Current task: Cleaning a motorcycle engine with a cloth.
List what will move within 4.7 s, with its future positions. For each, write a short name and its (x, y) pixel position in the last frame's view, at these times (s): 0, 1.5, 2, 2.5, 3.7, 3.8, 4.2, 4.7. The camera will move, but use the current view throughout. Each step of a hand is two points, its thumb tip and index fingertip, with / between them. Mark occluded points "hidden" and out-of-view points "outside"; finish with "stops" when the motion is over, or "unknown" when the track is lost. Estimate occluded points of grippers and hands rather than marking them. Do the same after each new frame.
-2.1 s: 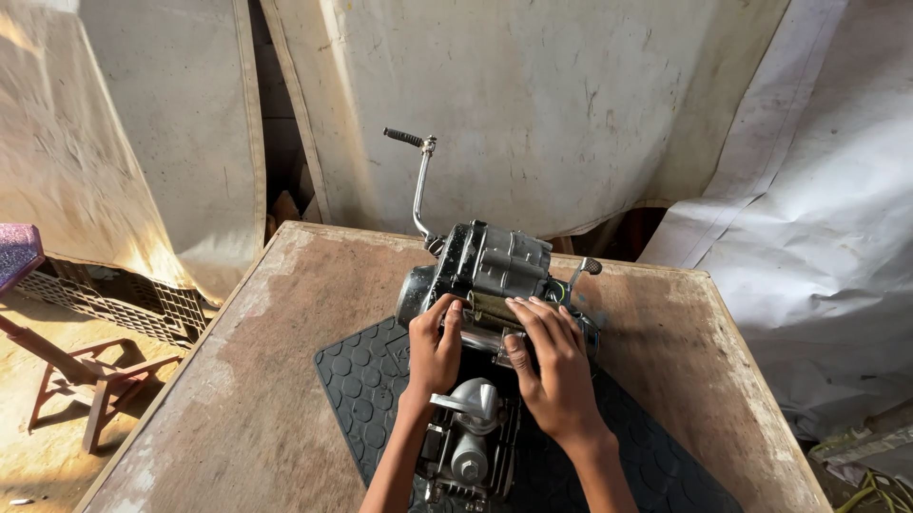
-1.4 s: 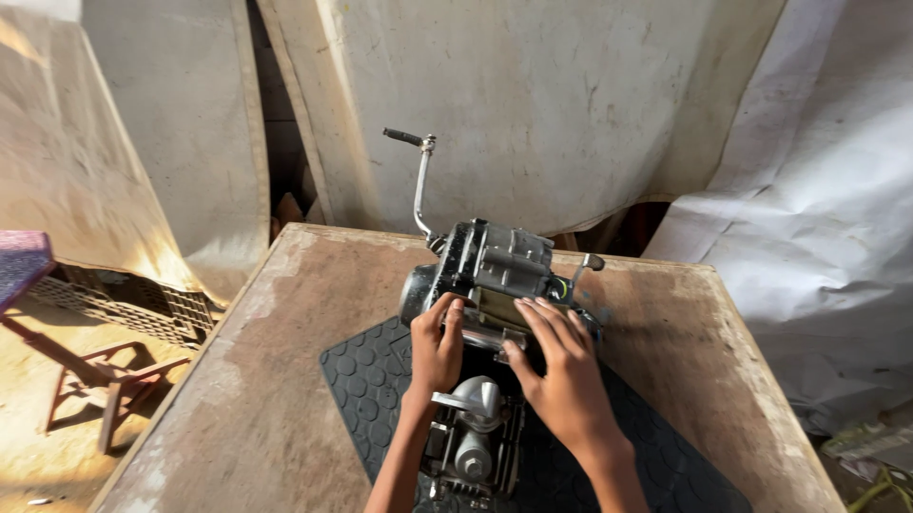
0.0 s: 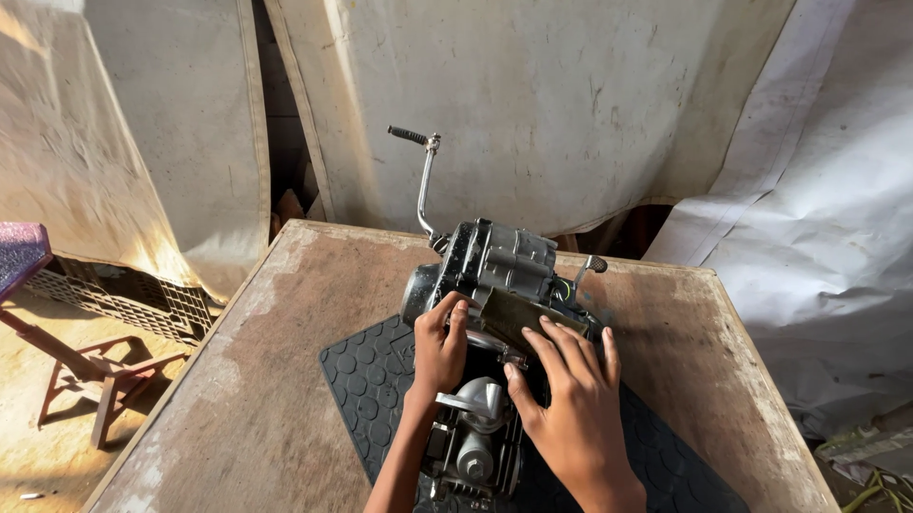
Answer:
olive green cloth: (519, 318) (507, 300) (504, 301) (508, 299) (502, 305) (511, 317) (504, 307) (504, 308)
right hand: (512, 372)/(528, 333) (516, 334)/(520, 305) (501, 340)/(515, 302) (496, 343)/(516, 302) (503, 344)/(514, 307) (518, 346)/(525, 313) (508, 340)/(516, 306) (511, 332)/(513, 302)

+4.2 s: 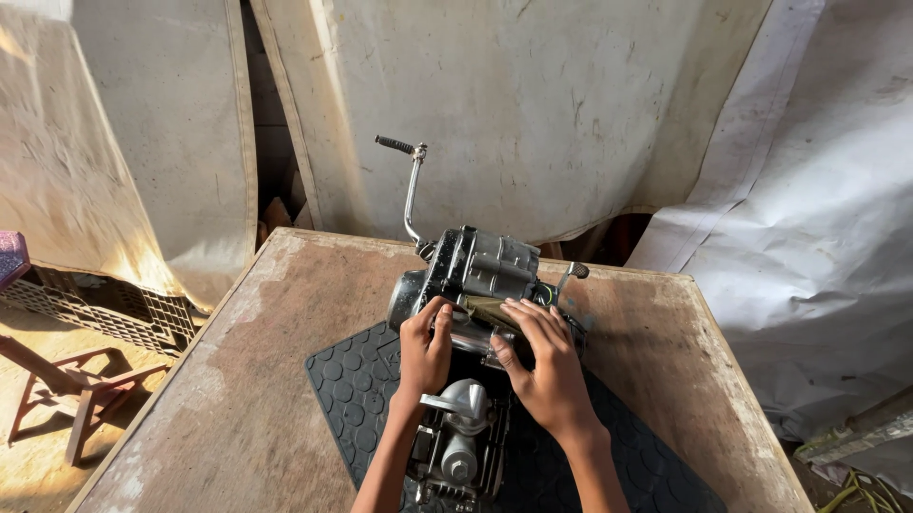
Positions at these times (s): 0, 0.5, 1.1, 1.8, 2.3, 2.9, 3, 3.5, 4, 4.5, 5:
olive green cloth: (489, 311) (490, 312) (498, 319) (507, 330) (505, 330) (508, 332) (503, 323) stops
left hand: (448, 310)/(455, 321) (448, 308)/(455, 320) (447, 308)/(455, 320) (450, 311)/(459, 319) (451, 306)/(459, 318) (452, 307)/(462, 318) (452, 307)/(461, 319) (454, 308)/(461, 320) (451, 313)/(459, 322) (457, 316)/(463, 321) (466, 315)/(471, 321)
right hand: (494, 343)/(502, 310) (497, 335)/(498, 306) (501, 343)/(509, 308) (504, 359)/(521, 318) (497, 372)/(520, 314) (495, 361)/(517, 316) (492, 345)/(508, 307) (491, 341)/(516, 297) (484, 349)/(506, 301) (494, 355)/(516, 307) (500, 349)/(514, 308)

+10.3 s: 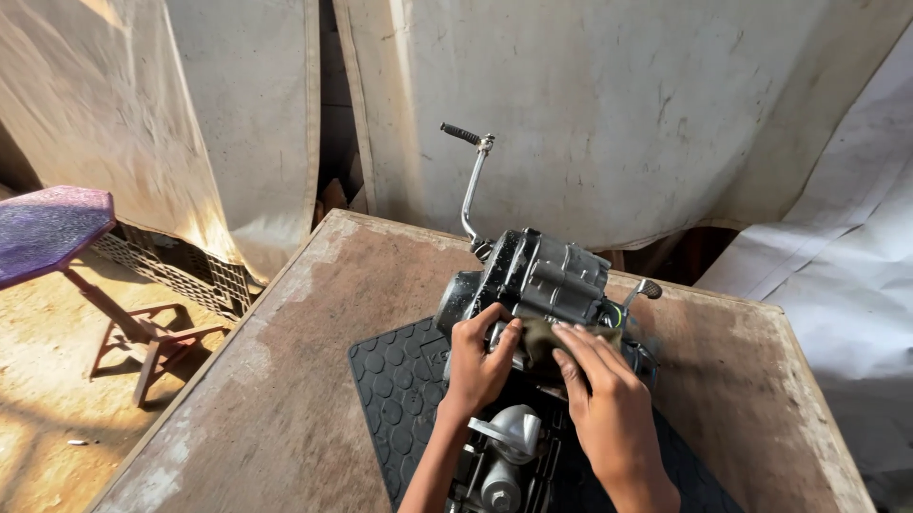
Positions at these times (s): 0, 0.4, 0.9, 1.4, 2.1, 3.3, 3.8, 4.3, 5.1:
olive green cloth: (545, 343) (542, 344) (554, 345) (565, 356) (558, 376) (531, 346) (538, 352) (525, 341) (547, 358)
left hand: (517, 324)/(513, 333) (516, 324)/(512, 330) (520, 324)/(511, 337) (523, 323)/(517, 336) (525, 325)/(526, 329) (517, 351)/(535, 320) (542, 367)/(546, 325) (513, 361)/(511, 322) (522, 401)/(524, 375)
right hand: (557, 362)/(556, 327) (554, 351)/(554, 324) (560, 364)/(568, 329) (548, 394)/(581, 333) (542, 450)/(573, 387) (526, 453)/(541, 340) (579, 353)/(559, 318) (636, 369)/(619, 333) (631, 374)/(618, 341)

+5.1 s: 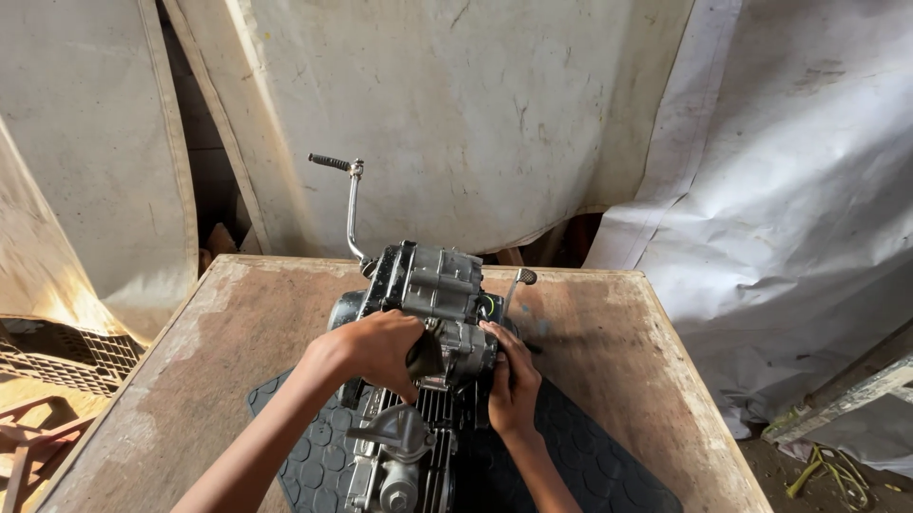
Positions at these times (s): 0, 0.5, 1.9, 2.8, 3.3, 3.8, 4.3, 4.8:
olive green cloth: (425, 356) (427, 345) (354, 337) (388, 310) (409, 337) (381, 347) (374, 348) (412, 320)
left hand: (405, 402)/(407, 377) (408, 379)/(397, 364) (371, 375)/(350, 302) (389, 330)/(405, 311) (388, 357)/(421, 310) (385, 380)/(374, 292) (392, 386)/(391, 312) (410, 379)/(413, 300)
right hand: (498, 354)/(485, 328) (500, 365)/(489, 330) (483, 437)/(455, 403) (502, 423)/(507, 387) (518, 417)/(520, 397) (507, 427)/(506, 404) (510, 440)/(500, 401) (518, 427)/(519, 392)

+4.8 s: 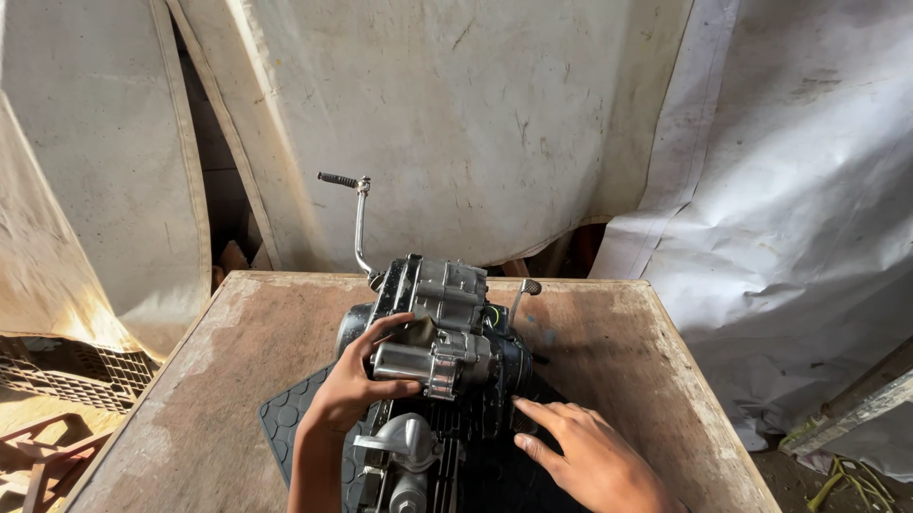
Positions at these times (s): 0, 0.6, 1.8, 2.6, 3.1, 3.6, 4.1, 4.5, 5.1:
olive green cloth: (417, 333) hidden (401, 342) (383, 333) (378, 366) (376, 368) (389, 347) (376, 351) (376, 361)
left hand: (415, 393)/(417, 314) (401, 350)/(398, 336) (399, 362)/(389, 331) (368, 365)/(384, 319) (366, 381)/(379, 354) (370, 370)/(374, 357) (378, 353)/(382, 346) (370, 349)/(369, 349) (370, 352)/(378, 353)
right hand: (524, 441)/(525, 405) (521, 443)/(515, 404) (510, 452)/(518, 412) (533, 422)/(530, 360) (532, 431)/(524, 364) (526, 414)/(528, 352) (517, 422)/(516, 357) stops

